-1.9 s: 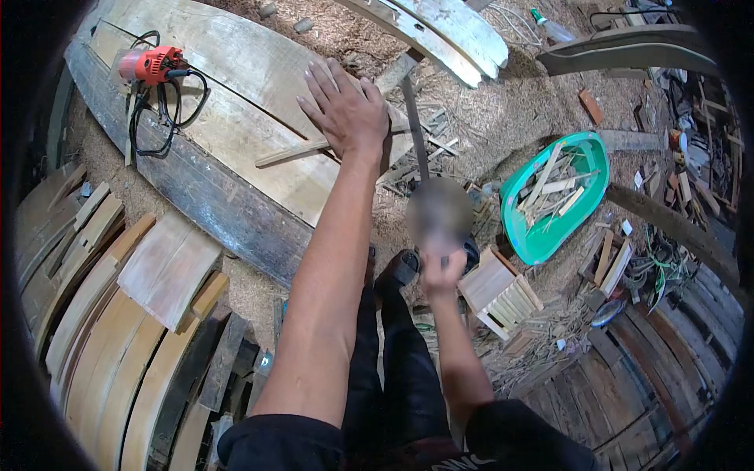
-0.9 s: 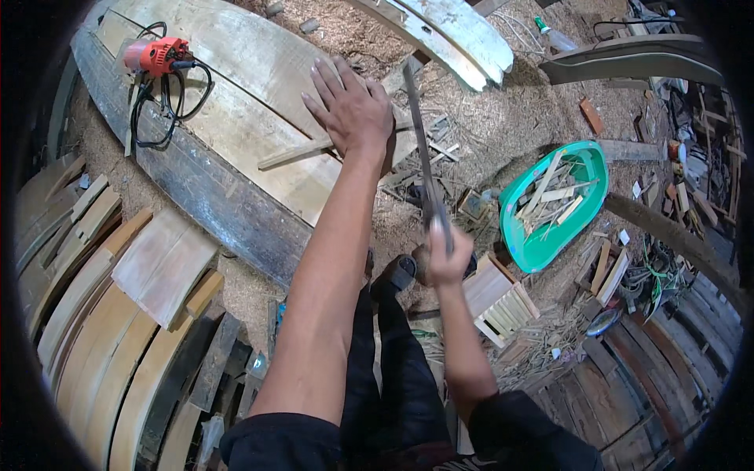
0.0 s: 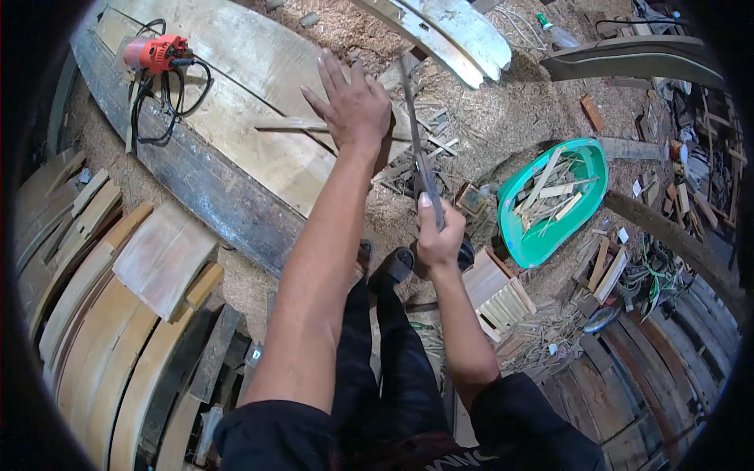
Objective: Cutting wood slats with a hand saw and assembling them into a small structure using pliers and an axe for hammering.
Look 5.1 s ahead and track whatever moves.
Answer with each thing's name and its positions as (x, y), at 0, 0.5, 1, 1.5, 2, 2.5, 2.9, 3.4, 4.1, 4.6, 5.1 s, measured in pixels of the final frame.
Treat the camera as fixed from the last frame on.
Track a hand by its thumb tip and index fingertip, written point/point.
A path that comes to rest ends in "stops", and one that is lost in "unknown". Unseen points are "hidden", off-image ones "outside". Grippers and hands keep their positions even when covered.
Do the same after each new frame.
hand saw: (418, 151) (460, 148) (534, 205) hidden hidden hidden hidden hidden hidden hidden (517, 311)
thin wooden slat: (332, 128) (333, 125) (361, 180) hidden hidden hidden hidden hidden hidden outside (305, 253)
left hand: (371, 77)/(348, 54) (383, 83)/(373, 59) (438, 169)/(445, 149) unknown
right hand: (425, 194)/(423, 218) (450, 205)/(439, 221) (490, 248)/(484, 256) unknown

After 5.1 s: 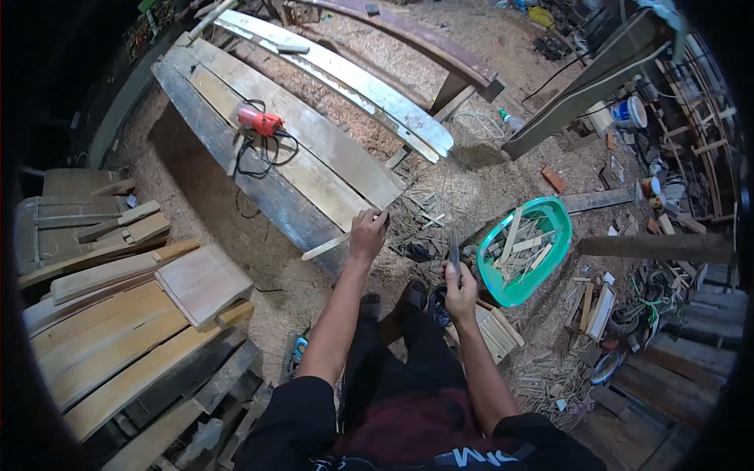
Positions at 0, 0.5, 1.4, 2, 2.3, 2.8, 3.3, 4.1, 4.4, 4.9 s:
hand saw: (454, 245) (422, 212) (414, 218) (413, 220) (416, 217) (416, 214) (409, 199) (439, 188) (451, 184) (406, 106)
thin wooden slat: (346, 237) (366, 200) (363, 205) (362, 205) (363, 205) (365, 204) (364, 203) (363, 206) (367, 203) (323, 198)
left hand: (384, 217)/(386, 208) (395, 190)/(391, 178) (375, 173)/(354, 164) (374, 172)/(353, 162) (376, 173)/(355, 164) (377, 172)/(356, 163) (377, 173)/(357, 164) (378, 170)/(359, 162) (397, 192)/(395, 182) (373, 176)/(368, 161)
right hand: (452, 261)/(445, 267) (432, 236)/(431, 246) (425, 241)/(425, 250) (423, 241)/(426, 254) (427, 239)/(428, 249) (425, 235)/(427, 245) (422, 227)/(424, 237) (435, 217)/(434, 229) (442, 213)/(444, 223) (408, 157)/(404, 162)

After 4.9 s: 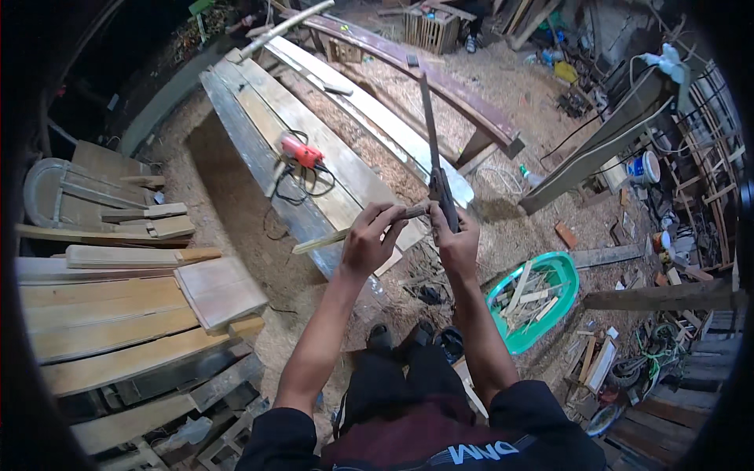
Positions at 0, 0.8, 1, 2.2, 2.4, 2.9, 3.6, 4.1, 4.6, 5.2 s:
hand saw: (435, 162) (145, 178) (88, 192) (128, 249) (174, 218) (344, 185) (429, 175) (450, 263) (434, 265) (428, 246)
thin wooden slat: (359, 230) (187, 341) (171, 356) (194, 406) (225, 386) (305, 373) (342, 316) (355, 290) (381, 246) (384, 238)
left hand: (402, 217)/(400, 205) (230, 324)/(210, 322) (215, 352)/(194, 354) (215, 400)/(199, 374) (242, 372)/(242, 344) (338, 357)/(350, 332) (368, 299)/(367, 294) (388, 272)/(385, 265) (402, 237)/(406, 223) (403, 204)/(388, 194)
right hand: (432, 205)/(428, 208) (278, 310)/(277, 331) (240, 379)/(263, 367) (234, 387)/(244, 362) (281, 375)/(278, 353) (383, 370)/(373, 332) (399, 290)/(408, 290) (437, 302)/(438, 308) (428, 293)/(432, 297) (431, 268)/(433, 275)

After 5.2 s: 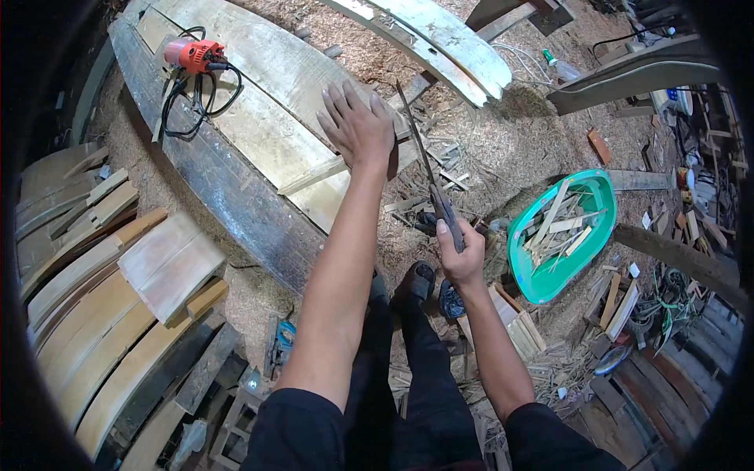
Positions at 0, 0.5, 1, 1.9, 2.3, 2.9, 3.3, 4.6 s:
hand saw: (429, 174) (431, 184) (432, 183) (439, 152) (434, 171) (431, 157) (428, 182) (431, 178)
right hand: (438, 220)/(441, 230) (444, 226)/(450, 242) (450, 234)/(450, 244) (457, 201)/(453, 216) (446, 223)/(453, 239) (444, 207)/(450, 229) (445, 227)/(450, 248) (449, 221)/(451, 236)

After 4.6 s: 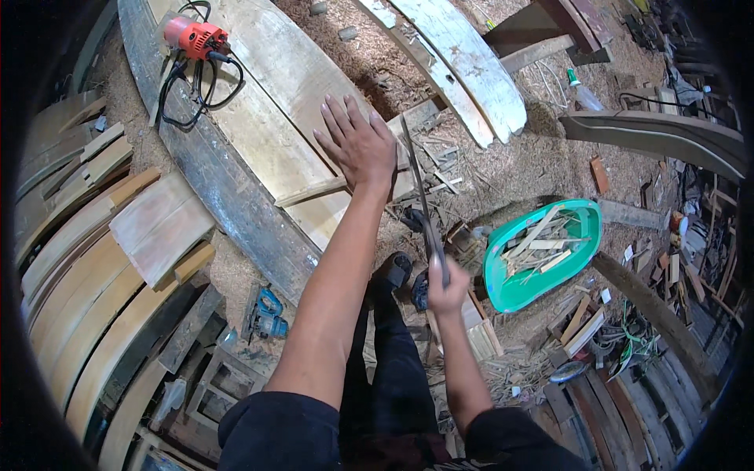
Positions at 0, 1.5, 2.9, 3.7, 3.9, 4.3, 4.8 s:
hand saw: (424, 206) (427, 214) (503, 175) hidden hidden hidden hidden
thin wooden slat: (344, 183) (345, 180) (347, 195) outside hidden hidden hidden
left hand: (376, 113)/(347, 93) (378, 113)/(350, 93) (405, 175)/(405, 161) outside unknown
right hand: (431, 252)/(431, 263) (433, 258)/(430, 265) (457, 222)/(461, 230) unknown

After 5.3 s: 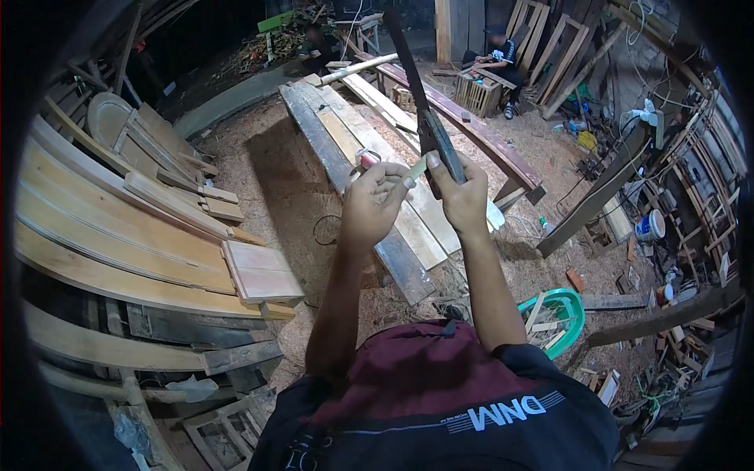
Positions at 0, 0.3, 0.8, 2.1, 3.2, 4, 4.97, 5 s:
hand saw: (423, 108) (433, 110) (453, 115) (509, 208) (464, 260) stops
thin wooden slat: (383, 198) (391, 191) (381, 201) (424, 238) (429, 240) (435, 243) stops
left hand: (411, 179)/(410, 171) (413, 175)/(411, 170) (427, 173)/(425, 164) (451, 226)/(453, 217) (446, 227)/(433, 218) (456, 244)/(456, 242) (450, 226)/(440, 216) (450, 226)/(440, 216)
right hand: (431, 153)/(426, 158) (438, 151)/(432, 153) (455, 159)/(449, 162) (502, 242)/(489, 243) (467, 270)/(465, 279) (471, 274)/(469, 283) stops

